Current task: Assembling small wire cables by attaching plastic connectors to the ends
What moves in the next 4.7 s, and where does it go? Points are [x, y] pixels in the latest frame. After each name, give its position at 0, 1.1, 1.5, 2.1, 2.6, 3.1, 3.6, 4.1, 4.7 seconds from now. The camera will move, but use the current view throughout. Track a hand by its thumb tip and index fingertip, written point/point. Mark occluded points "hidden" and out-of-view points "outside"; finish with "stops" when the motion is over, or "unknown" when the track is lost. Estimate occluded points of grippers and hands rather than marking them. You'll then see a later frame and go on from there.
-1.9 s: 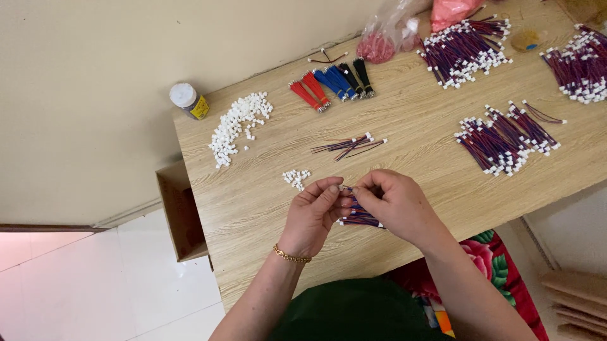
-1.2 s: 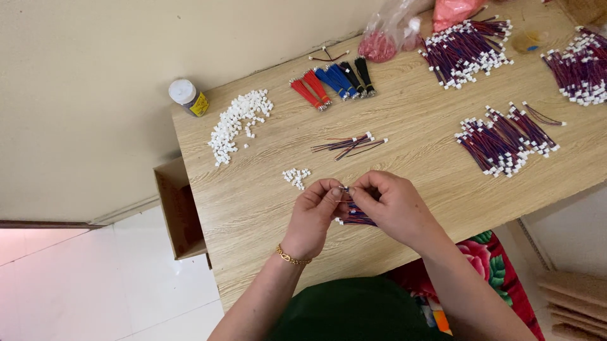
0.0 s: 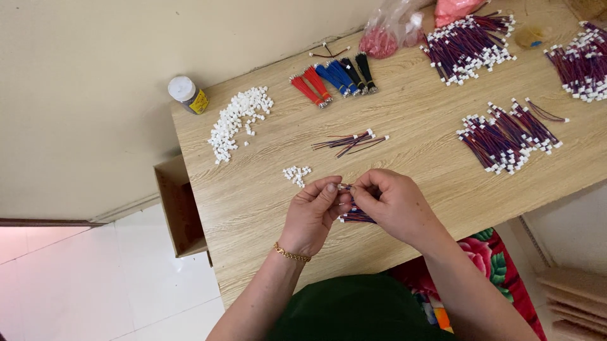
three-wire cable with white plug: [367, 146] [367, 146] [367, 146] [367, 146] [367, 146] [367, 150] [365, 164] [375, 184] [351, 197]
left hand: [332, 186]/[339, 180] [335, 187]/[341, 181] [335, 186]/[341, 181] [336, 186]/[341, 180] [341, 198]/[343, 194] [319, 206]/[324, 198] [367, 173]/[362, 149] [338, 191]/[343, 188] [346, 197]/[349, 198]
right hand: [353, 191]/[355, 196] [350, 189]/[350, 187] [350, 195]/[351, 190] [352, 190]/[358, 190] [351, 194]/[351, 191] [383, 147]/[383, 141] [372, 168]/[373, 161] [411, 176]/[406, 171] [357, 197]/[356, 194]

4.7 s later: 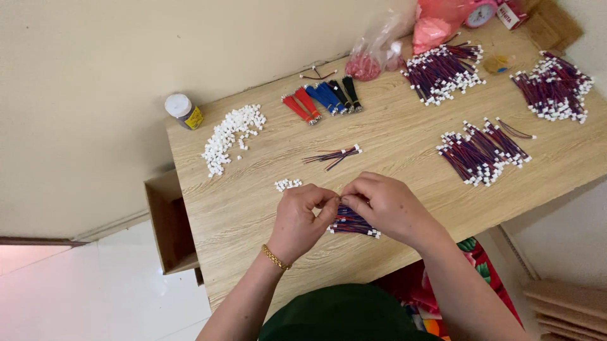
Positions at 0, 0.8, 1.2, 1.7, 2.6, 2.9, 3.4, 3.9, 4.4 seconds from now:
three-wire cable with white plug: [340, 198] [335, 189] [326, 205] [326, 199] [330, 184] [336, 192] stops
small white plastic connector: hidden hidden hidden hidden [320, 190] [329, 196] stops
left hand: [336, 200]/[339, 201] [326, 190]/[330, 192] [323, 213]/[323, 212] [297, 192]/[296, 188] [318, 192]/[323, 184] [326, 196]/[331, 189] [329, 200]/[332, 197] [328, 196]/[330, 196] [325, 196]/[329, 193]
right hand: [347, 200]/[345, 198] [346, 192]/[344, 197] [333, 215]/[332, 212] [333, 214]/[333, 213] [338, 192]/[340, 192] [343, 199]/[346, 200] stops

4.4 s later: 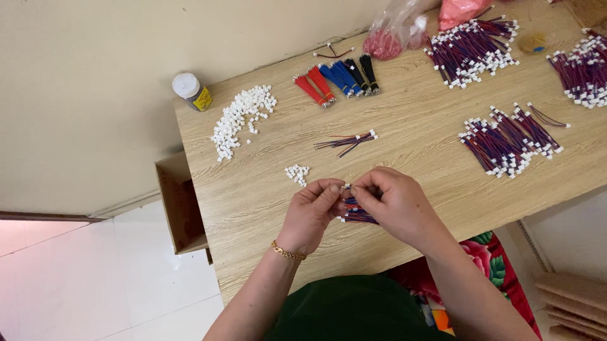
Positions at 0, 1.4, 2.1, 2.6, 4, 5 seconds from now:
left hand: [337, 187]/[342, 184] [335, 190]/[340, 183] [336, 190]/[340, 185] [335, 188]/[339, 183] [340, 186]/[343, 180] [316, 200]/[319, 193]
right hand: [355, 192]/[357, 192] [354, 194]/[355, 197] [350, 194]/[353, 195] [347, 193]/[348, 193] [347, 187]/[353, 190] [374, 147]/[378, 144]

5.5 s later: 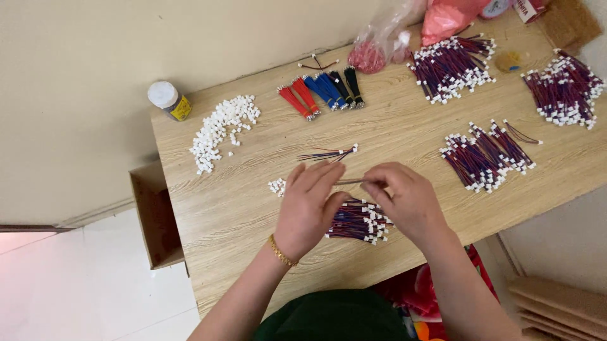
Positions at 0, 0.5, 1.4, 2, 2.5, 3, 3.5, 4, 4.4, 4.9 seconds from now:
three-wire cable with white plug: [351, 181] [367, 200] [340, 206] [336, 202] [323, 216] [326, 206] [331, 204] [342, 211] stops
left hand: [348, 195]/[345, 169] [330, 209]/[335, 207] [320, 202]/[327, 204] [328, 203]/[330, 204] [308, 220]/[312, 218] [274, 187]/[274, 184] [280, 188]/[281, 184] [331, 213]/[334, 205] [336, 214]/[337, 211] [336, 212]/[336, 209]
right hand: [368, 184]/[366, 178] [400, 200]/[400, 190] [351, 212]/[348, 212] [349, 204]/[346, 203] [329, 226]/[329, 222] [332, 212]/[331, 213] [338, 205]/[337, 206] [346, 215]/[348, 215] stops

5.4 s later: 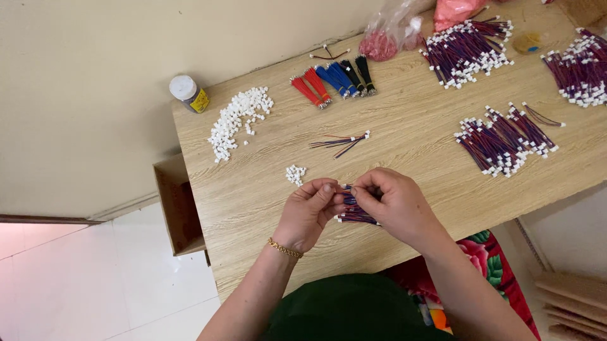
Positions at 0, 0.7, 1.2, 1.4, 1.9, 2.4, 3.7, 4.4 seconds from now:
small white plastic connector: [335, 186] [339, 193] [340, 195] [342, 196] [340, 189] [339, 189] hidden hidden
left hand: [329, 185]/[335, 183] [336, 195]/[340, 185] [337, 197]/[341, 188] [340, 196]/[344, 189] [337, 191]/[340, 181] [336, 190]/[340, 183] [325, 204]/[325, 194] [317, 195]/[319, 187]
right hand: [355, 191]/[355, 192] [351, 197]/[355, 199] [353, 199]/[356, 202] [353, 197]/[357, 199] [349, 192]/[350, 191] [349, 198]/[354, 200] [361, 151]/[363, 148] [356, 150]/[357, 149]

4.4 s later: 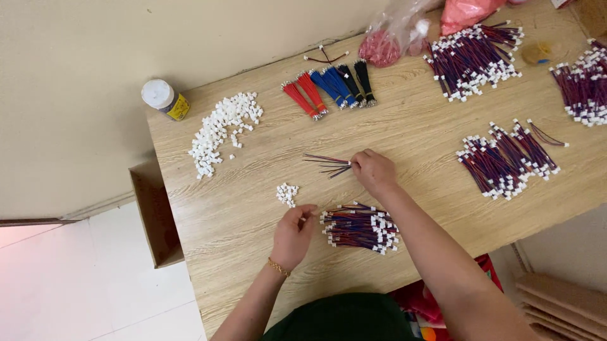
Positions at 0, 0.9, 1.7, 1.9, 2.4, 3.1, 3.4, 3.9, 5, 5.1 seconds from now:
three-wire cable with white plug: [330, 160] [338, 167] [367, 228] [355, 235] [347, 243] [345, 231] [337, 236] [330, 224] [341, 225] [344, 228]
left hand: [311, 218]/[314, 209] [321, 203]/[311, 178] [326, 233]/[327, 231] [334, 237]/[336, 237] [342, 244]/[345, 245] [336, 228]/[337, 228] [329, 238]/[329, 236] [283, 202]/[282, 195] [323, 212]/[325, 202] [325, 215]/[329, 205]
right hand: [353, 165]/[354, 163] [346, 184]/[347, 172] [404, 232]/[404, 211] [373, 235]/[372, 225] [353, 248]/[351, 247] [358, 235]/[353, 239] [344, 240]/[341, 237] [335, 232]/[336, 230] [348, 229]/[352, 227] [351, 233]/[354, 231]

